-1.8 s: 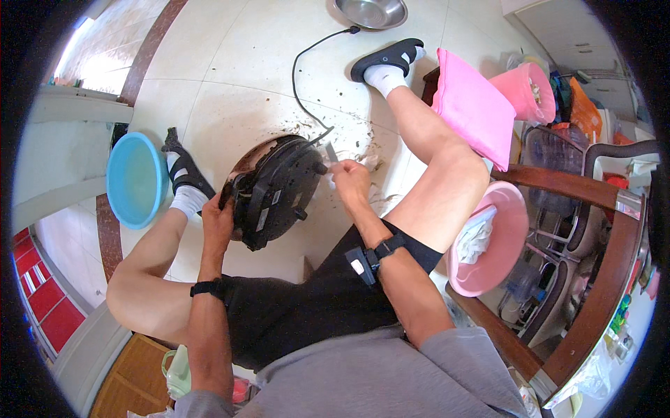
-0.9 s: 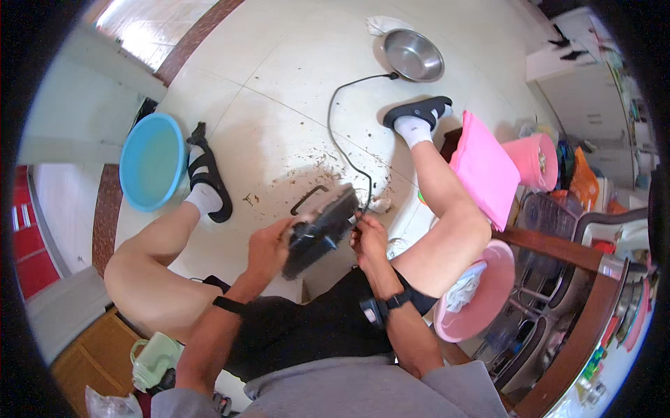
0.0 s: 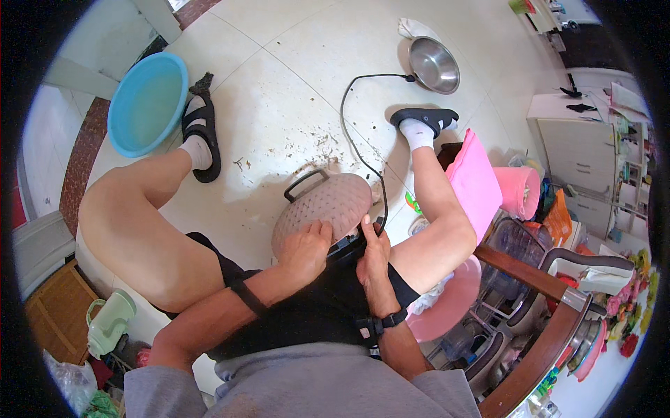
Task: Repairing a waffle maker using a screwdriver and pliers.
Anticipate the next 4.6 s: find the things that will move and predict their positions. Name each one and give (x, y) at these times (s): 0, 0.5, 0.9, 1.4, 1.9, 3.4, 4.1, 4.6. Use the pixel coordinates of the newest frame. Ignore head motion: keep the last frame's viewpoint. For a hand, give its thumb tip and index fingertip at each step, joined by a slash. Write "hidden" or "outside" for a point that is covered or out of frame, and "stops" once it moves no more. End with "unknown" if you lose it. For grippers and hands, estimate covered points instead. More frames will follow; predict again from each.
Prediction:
round waffle maker with pink lid and cord: (325, 217) (321, 214) (304, 224) (293, 214) (301, 212) (311, 209) (311, 216) (314, 217)
left hand: (320, 246)/(323, 231) (307, 239)/(313, 220) (269, 235)/(285, 211) (260, 222)/(264, 203) (275, 218)/(273, 201) (291, 225)/(284, 190) (297, 228)/(291, 193) (299, 232)/(297, 200)
right hand: (368, 217)/(366, 217) (358, 215)/(354, 216) (324, 207)/(325, 207) (318, 193)/(318, 199) (332, 180)/(330, 188) (395, 222)/(395, 204) (339, 213)/(341, 210) (331, 220)/(332, 216)

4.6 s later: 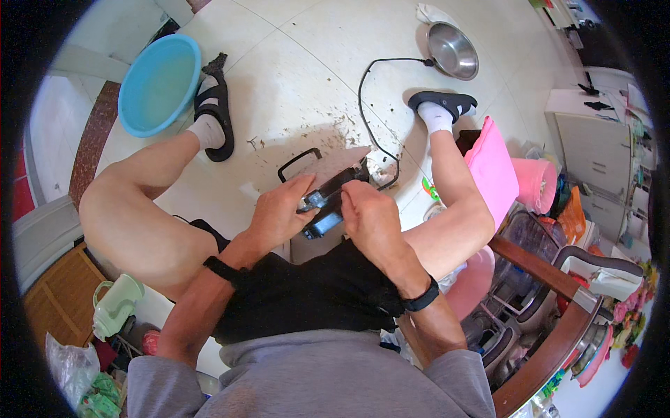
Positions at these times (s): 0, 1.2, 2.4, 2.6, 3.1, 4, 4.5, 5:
round waffle maker with pink lid and cord: (329, 196) (327, 198) (329, 193) (329, 194) (329, 195) (335, 191) (319, 181) (311, 175)
flat dark metal blade: hidden hidden hidden (339, 185) (354, 179) (381, 167) (520, 206) (416, 217)
left hand: (313, 211)/(312, 178) (312, 209)/(313, 173) (315, 204)/(314, 169) (315, 203)/(314, 169) (313, 203)/(312, 169) (313, 204)/(315, 168) (286, 201)/(290, 170) (276, 194)/(279, 167)
right hand: (347, 199)/(348, 195) (348, 189)/(348, 185) (353, 186)/(357, 188) (357, 186)/(359, 183) (365, 182)/(353, 170) (403, 179)/(395, 167) (519, 224)/(518, 217) (417, 228)/(416, 226)

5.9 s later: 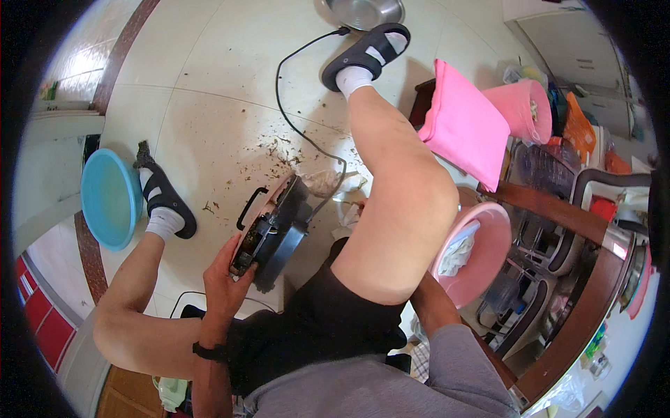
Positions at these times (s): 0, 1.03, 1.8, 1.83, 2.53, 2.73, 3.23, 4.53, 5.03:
round waffle maker with pink lid and cord: (270, 231) (276, 232) (276, 236) (277, 236) (275, 240) (276, 239) (280, 241) (291, 244) (292, 245)
thin wooden stick: hidden hidden (509, 222) (501, 223) (268, 239) (270, 238) (278, 238) (293, 247) (286, 252)
left hand: (252, 267)/(238, 235) (260, 269)/(243, 234) (267, 252)/(251, 222) (268, 252)/(253, 223) (266, 247)/(257, 226) (267, 247)/(259, 225) (271, 251)/(261, 226) (279, 256)/(269, 228) (277, 257)/(269, 229)
right hand: (349, 168)/(353, 161) (333, 181)/(337, 179) (521, 231)/(521, 231) (521, 233)/(525, 233) (288, 236)/(278, 232) (288, 235)/(277, 232) (295, 231)/(283, 227) (309, 240)/(300, 239) (299, 243)/(291, 240)

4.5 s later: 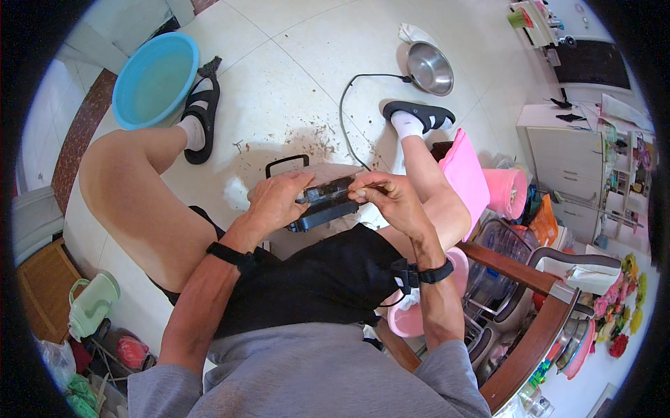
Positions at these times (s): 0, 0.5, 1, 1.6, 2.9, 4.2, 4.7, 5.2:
round waffle maker with pink lid and cord: (322, 200) (322, 201) (322, 204) (322, 206) (320, 205) (309, 191) (309, 195) (312, 198)
thin wooden stick: (341, 192) (332, 195) (331, 199) (340, 206) (330, 196) hidden (322, 185) hidden
left hand: (305, 206)/(311, 177) (302, 207)/(310, 178) (302, 210)/(311, 183) (302, 210)/(312, 183) (298, 207)/(310, 179) (292, 200)/(297, 167) (297, 202)/(300, 171) (296, 207)/(303, 175)
right hand: (359, 191)/(352, 187) (347, 192)/(343, 186) (345, 196)/(341, 190) (360, 205)/(354, 203) (341, 202)/(340, 193) (334, 179)/(329, 179) stops

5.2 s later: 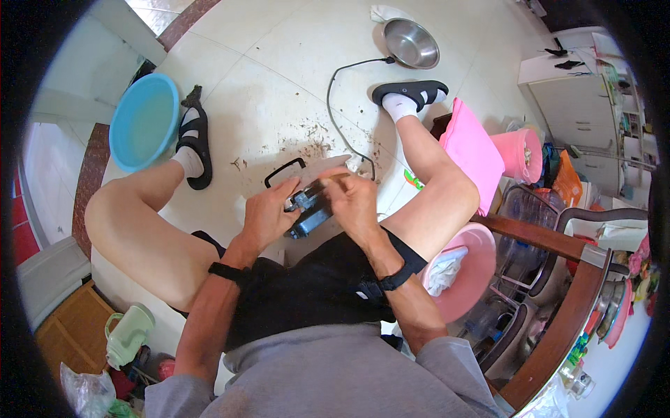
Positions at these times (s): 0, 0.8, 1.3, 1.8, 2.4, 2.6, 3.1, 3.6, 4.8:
round waffle maker with pink lid and cord: (311, 201) (322, 187) (322, 180) (324, 176) (321, 171) (319, 170) (316, 170) (324, 169) (322, 166)
left hand: (297, 212)/(297, 179) (305, 204)/(299, 175) (310, 197)/(307, 170) (306, 191)/(306, 167) (303, 185)/(301, 162) (298, 187)/(297, 166) (299, 183)/(299, 163) (307, 186)/(303, 170) (306, 187)/(301, 172)
right hand: (327, 182)/(323, 177) (314, 208)/(314, 197) (319, 198)/(321, 178) (317, 193)/(321, 173) (310, 186)/(310, 167) (304, 191)/(304, 173) (297, 198)/(303, 187) (308, 179)/(308, 172) (295, 187)/(301, 184)

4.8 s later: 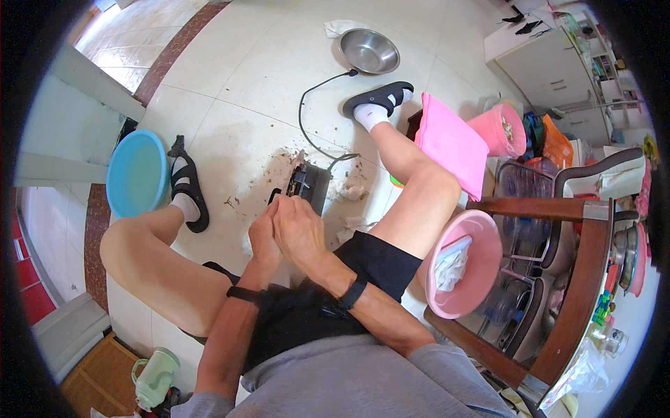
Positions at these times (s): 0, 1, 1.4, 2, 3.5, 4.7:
round waffle maker with pink lid and cord: (304, 190) (312, 190) (303, 214) (310, 202) (310, 197) (274, 216)
thin wooden stick: hidden hidden hidden (330, 201) (335, 139) hidden
left hand: (292, 213)/(286, 201) (295, 218)/(285, 197) (303, 222)/(289, 198) (302, 216)/(288, 198) (282, 229)/(286, 235) (255, 236)/(258, 240)
right hand: (280, 215)/(285, 212) (292, 201)/(292, 198) (300, 176)/(298, 181) (309, 199)/(336, 185) (332, 170)/(330, 139) (300, 169)/(305, 164)

